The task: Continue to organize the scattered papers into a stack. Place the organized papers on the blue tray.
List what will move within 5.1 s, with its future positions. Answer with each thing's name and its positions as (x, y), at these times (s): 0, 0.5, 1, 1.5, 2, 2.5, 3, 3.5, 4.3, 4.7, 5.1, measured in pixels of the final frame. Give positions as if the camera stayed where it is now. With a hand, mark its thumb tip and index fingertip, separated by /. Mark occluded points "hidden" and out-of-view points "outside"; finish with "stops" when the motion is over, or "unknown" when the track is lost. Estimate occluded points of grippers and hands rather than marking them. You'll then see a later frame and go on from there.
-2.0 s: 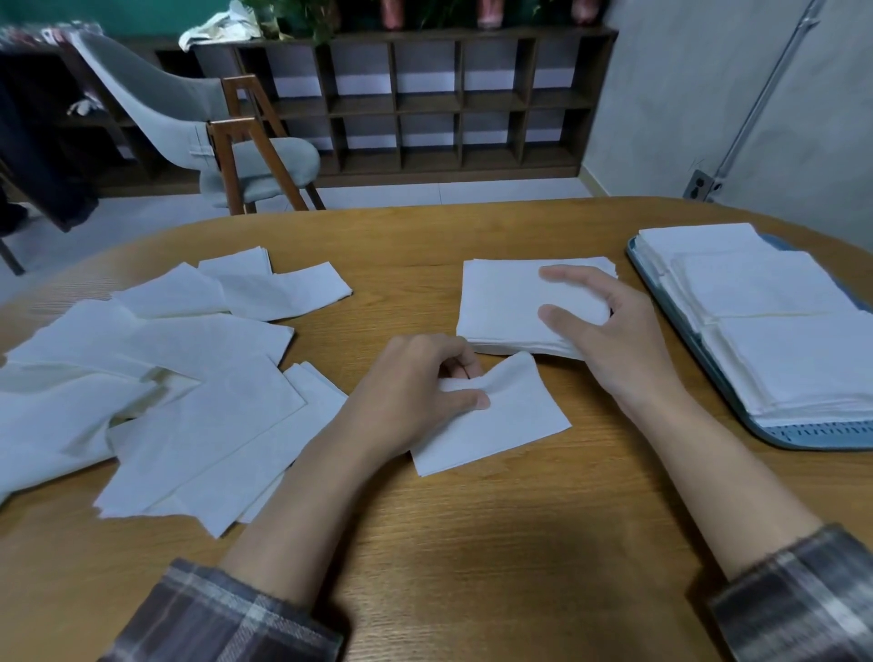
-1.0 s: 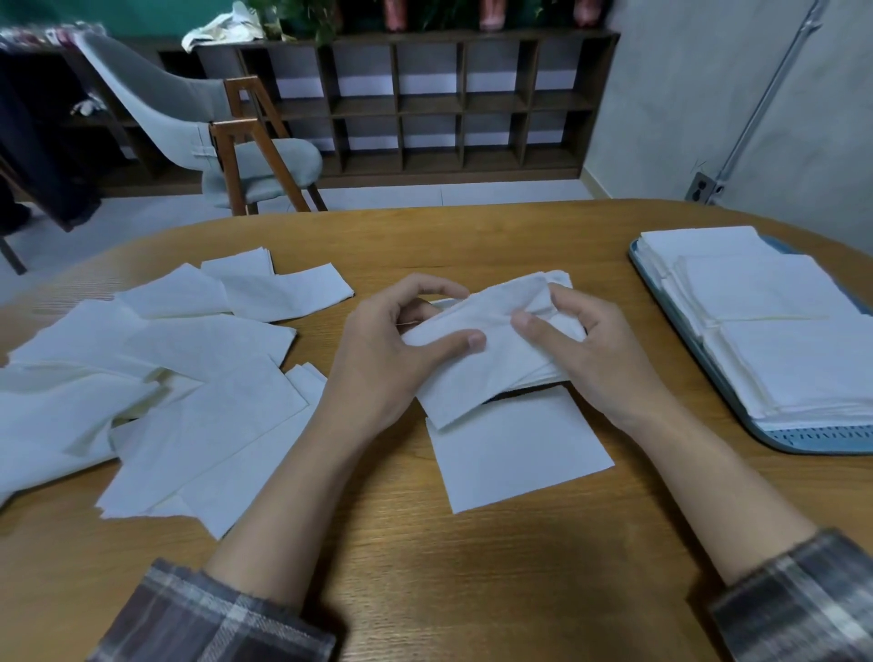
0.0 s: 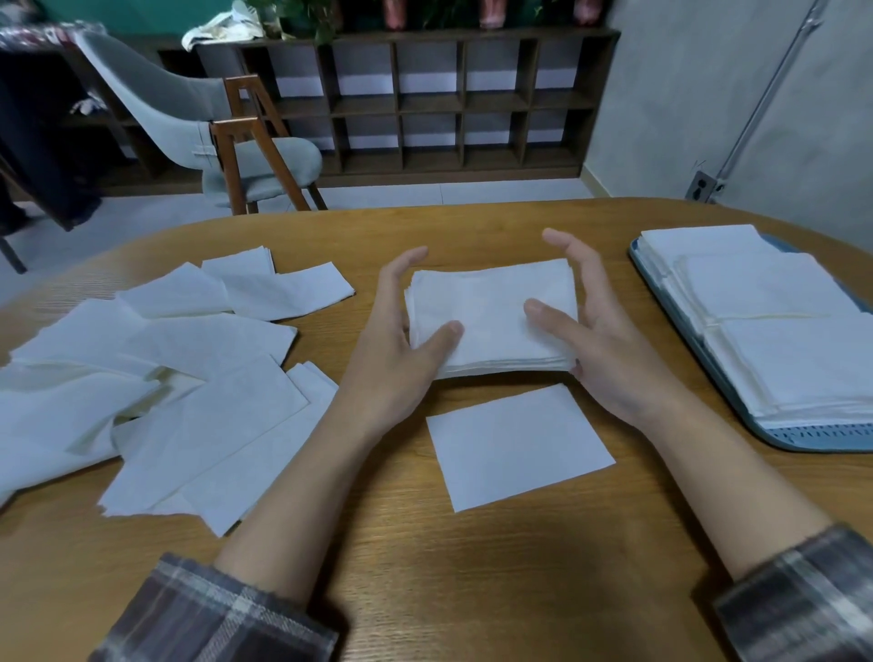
stack of white paper napkins: (492, 319) (521, 311) (511, 302) (493, 347) (499, 330) (496, 324) (487, 332) (491, 329) (715, 206) (710, 229) (714, 239)
white paper napkin: (518, 446) (521, 447) (516, 393) (487, 345) (499, 324) hidden hidden hidden hidden hidden hidden
left hand: (465, 317)/(431, 243) (517, 411)/(507, 368) (490, 358)/(489, 361) (452, 313)/(437, 285) (469, 314)/(435, 267) (461, 325)/(484, 300) (472, 342)/(472, 313) (496, 351)/(477, 297) (674, 210)/(674, 173) (677, 222)/(670, 203) (685, 247)/(685, 228)
right hand: (524, 304)/(542, 233) (545, 317)/(527, 286) (542, 288)/(520, 285) (517, 317)/(512, 265) (526, 309)/(537, 242) (518, 315)/(516, 261) (508, 344)/(501, 303) (507, 343)/(506, 291) (749, 218)/(750, 171) (747, 231)/(745, 202) (757, 243)/(748, 217)

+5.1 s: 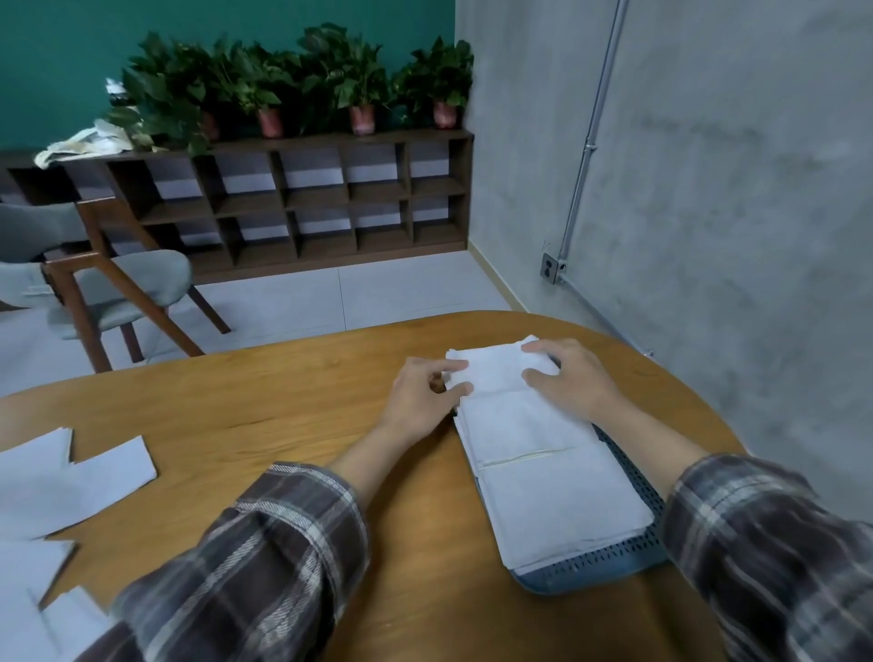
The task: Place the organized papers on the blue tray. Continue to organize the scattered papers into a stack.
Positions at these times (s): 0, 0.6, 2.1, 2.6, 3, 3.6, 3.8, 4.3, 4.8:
loose pile of white paper napkins: (48, 532) (48, 532) (48, 532) (48, 532) (20, 576) (146, 542) (122, 563) outside outside
thin stack of white paper napkins: hidden hidden hidden hidden hidden hidden hidden (199, 516) (230, 524)
left hand: (470, 384)/(470, 364) (499, 400)/(475, 366) (205, 481)/(189, 406) outside outside (191, 558)/(193, 490) (188, 573)/(203, 514) (159, 545)/(157, 548) (192, 540)/(167, 528)
right hand: (527, 372)/(521, 346) (515, 381)/(517, 355) (296, 480)/(310, 406) outside outside/(15, 553) (221, 532)/(217, 484) (230, 536)/(230, 493) (231, 538)/(227, 530) (269, 504)/(250, 500)

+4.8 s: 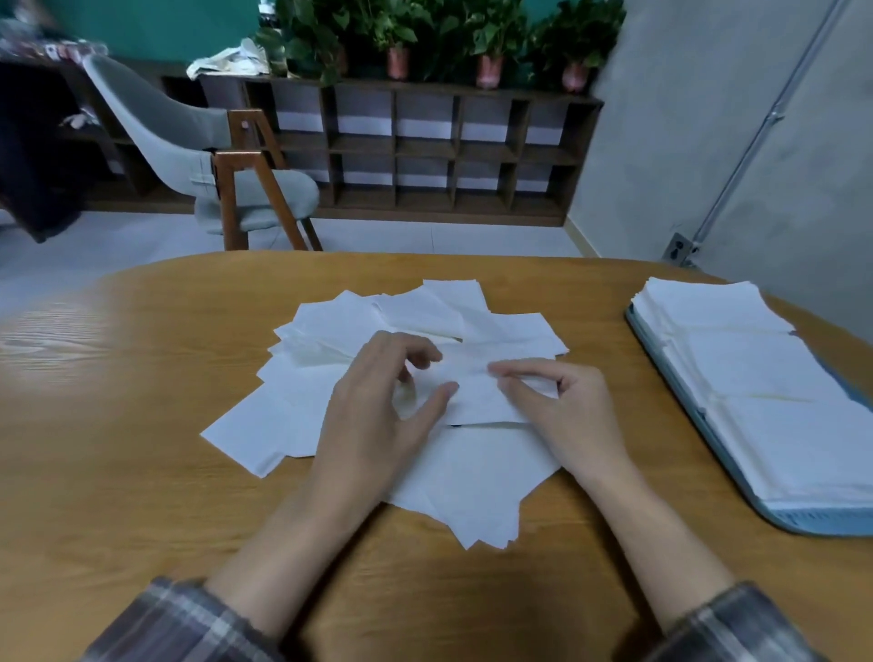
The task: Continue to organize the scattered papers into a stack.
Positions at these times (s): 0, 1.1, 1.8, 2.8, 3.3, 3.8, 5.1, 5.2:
thin stack of white paper napkins: (480, 384) (497, 380) (493, 392) (506, 376) (503, 378) (490, 410) (530, 373) (527, 374)
white paper napkin: (471, 464) (472, 460) (490, 392) hidden hidden hidden hidden hidden
white paper napkin: hidden hidden (488, 470) (508, 459) (491, 438) (485, 426) hidden hidden
left hand: (450, 388)/(437, 368) (457, 427)/(466, 439) (431, 364)/(429, 372) (522, 516)/(508, 475) (476, 442)/(481, 448) (457, 392)/(453, 366) (501, 541)/(501, 483) (496, 523)/(497, 491)
right hand: (505, 378)/(493, 368) (529, 369)/(507, 366) (516, 376)/(505, 385) (534, 381)/(523, 352) (552, 385)/(520, 356) (512, 390)/(504, 368) (551, 379)/(540, 353) (550, 381)/(537, 356)

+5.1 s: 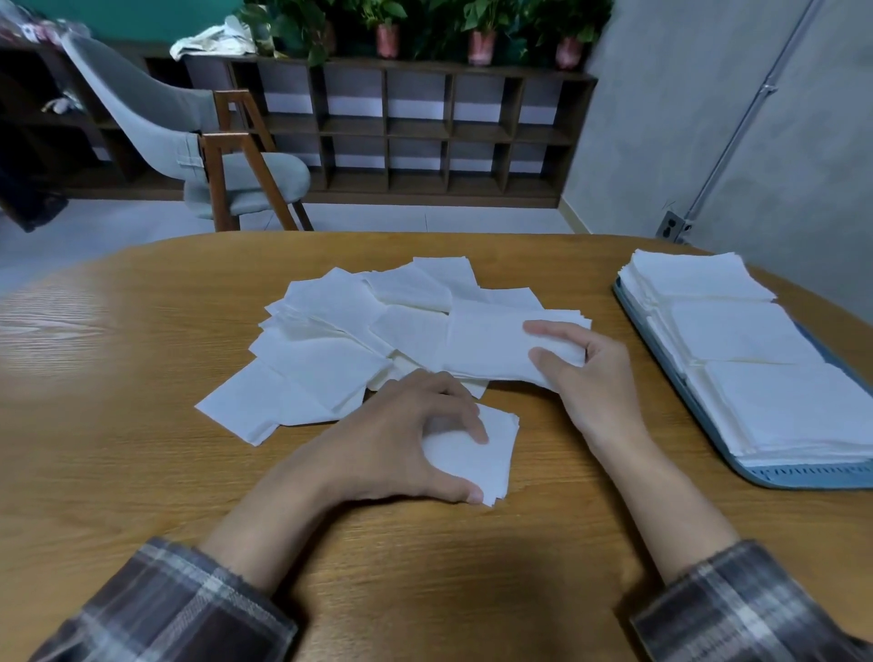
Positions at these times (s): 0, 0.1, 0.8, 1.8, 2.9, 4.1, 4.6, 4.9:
thin stack of white paper napkins: (516, 343) (513, 344) (493, 345) (476, 368) (501, 354) (481, 365) (468, 373) (465, 377)
white paper napkin: (464, 448) (464, 443) (474, 381) (475, 368) hidden hidden hidden hidden
white paper napkin: hidden hidden (457, 460) (457, 460) (463, 471) (458, 403) (449, 393) (455, 393)
left hand: (486, 498)/(486, 445) (482, 482)/(482, 452) (455, 367)/(451, 337) (443, 353)/(432, 315) (469, 448)/(454, 426) (436, 355)/(434, 357) (429, 344)/(428, 346) (433, 345)/(432, 348)
right hand: (536, 349)/(526, 323) (535, 350)/(522, 325) (498, 358)/(499, 346) (503, 359)/(489, 340) (523, 354)/(507, 329) (503, 344)/(477, 331) (479, 375)/(458, 336) (483, 373)/(457, 355)

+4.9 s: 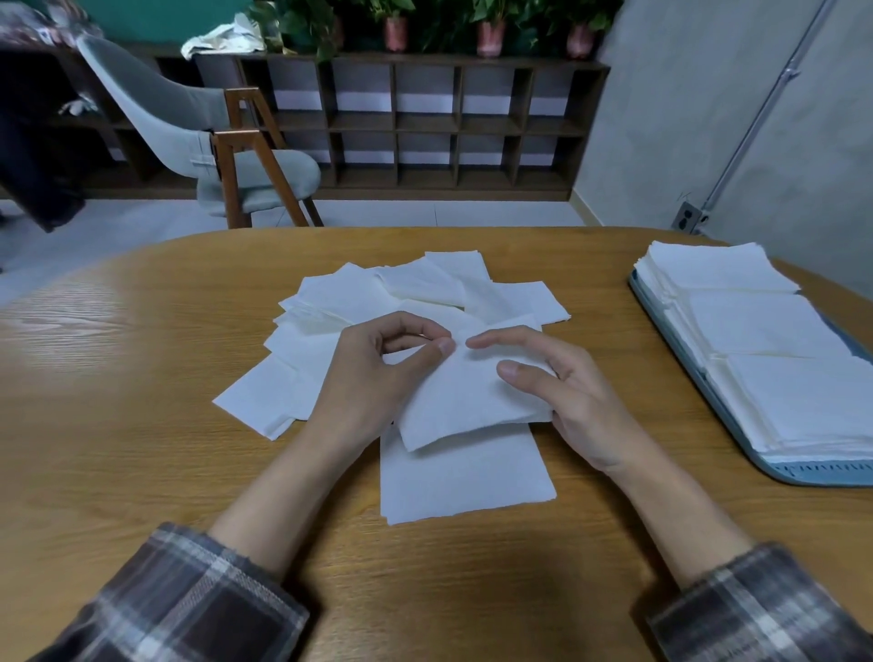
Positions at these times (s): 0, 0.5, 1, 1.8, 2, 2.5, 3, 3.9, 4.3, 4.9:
loose pile of white paper napkins: (366, 314) (366, 314) (366, 314) (366, 314) (366, 314) (366, 314) (366, 314) (366, 314) (359, 346) (350, 338)
thin stack of white paper napkins: (480, 371) (469, 381) (485, 369) (516, 348) (515, 347) (493, 340) (472, 389) (527, 345) (543, 330) (530, 326)
white paper napkin: (471, 388) (465, 384) (485, 369) hidden hidden hidden hidden hidden hidden hidden
white paper napkin: (467, 475) (467, 475) (467, 475) (460, 456) (464, 451) (479, 398) (472, 392) hidden hidden hidden
left hand: (447, 339)/(446, 342) (444, 340)/(444, 342) (462, 351)/(450, 301) (469, 422)/(465, 423) (474, 420)/(472, 409) (461, 368)/(450, 338) (447, 356)/(443, 329) (425, 368)/(423, 320) (430, 389)/(423, 342) (449, 367)/(453, 375)
right hand: (498, 367)/(472, 349) (497, 375)/(471, 355) (501, 369)/(492, 340) (535, 354)/(518, 330) (532, 351)/(516, 331) (511, 346)/(503, 349) (479, 369)/(500, 287) (556, 351)/(534, 323) (575, 342)/(555, 310) (560, 347)/(541, 311)

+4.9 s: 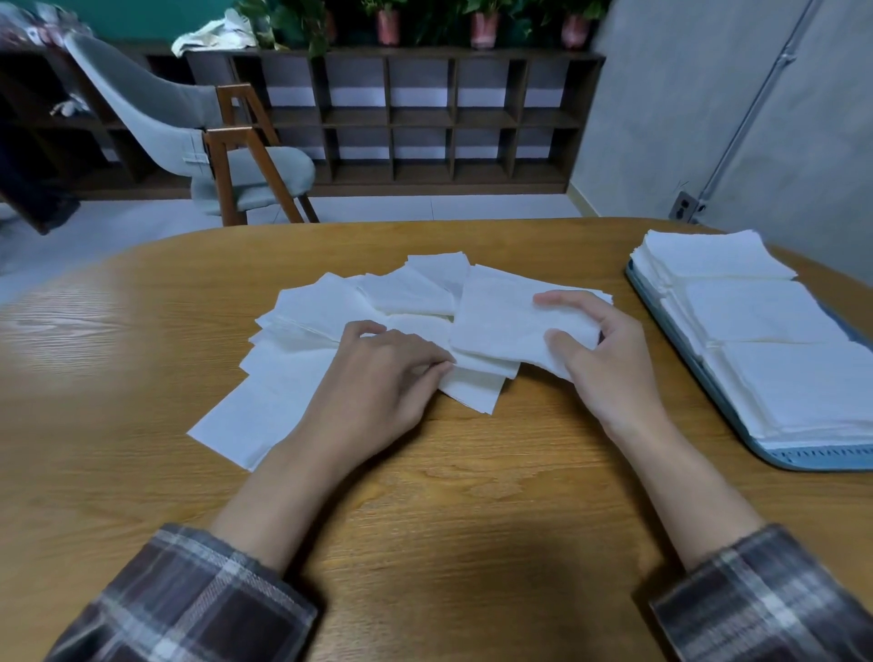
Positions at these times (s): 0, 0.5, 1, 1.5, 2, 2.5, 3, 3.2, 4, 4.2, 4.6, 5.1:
thin stack of white paper napkins: (525, 318) (500, 328) (467, 380) (469, 376) (465, 369) (522, 313) (518, 310) (516, 313) (505, 320) (500, 317) (494, 347) (473, 362)
white paper napkin: (450, 352) (466, 381) (462, 388) (465, 380) (462, 369) hidden hidden hidden hidden hidden hidden hidden
white paper napkin: hidden hidden hidden hidden hidden (460, 365) (467, 369) (478, 383) (487, 369) (479, 368) (471, 350) (472, 361)
white paper napkin: hidden hidden hidden hidden hidden hidden (467, 404) (481, 420) (484, 437) stops
left hand: (444, 361)/(450, 368) (444, 333)/(455, 332) (452, 348)/(447, 320) (449, 338)/(439, 314) (436, 328)/(434, 318) (433, 391)/(451, 375) (433, 375)/(456, 374) (453, 376)/(482, 373) (434, 345)/(460, 338) (437, 342)/(455, 332) (434, 329)/(430, 298) (438, 332)/(430, 302)
right hand: (556, 338)/(536, 302) (505, 332)/(491, 334) (479, 368)/(480, 295) (488, 366)/(491, 287) (497, 379)/(474, 333) (547, 325)/(534, 284) (545, 327)/(530, 279) (540, 331)/(525, 282) (512, 328)/(496, 314) (511, 346)/(492, 328) (518, 339)/(505, 304) (498, 358)/(502, 276)

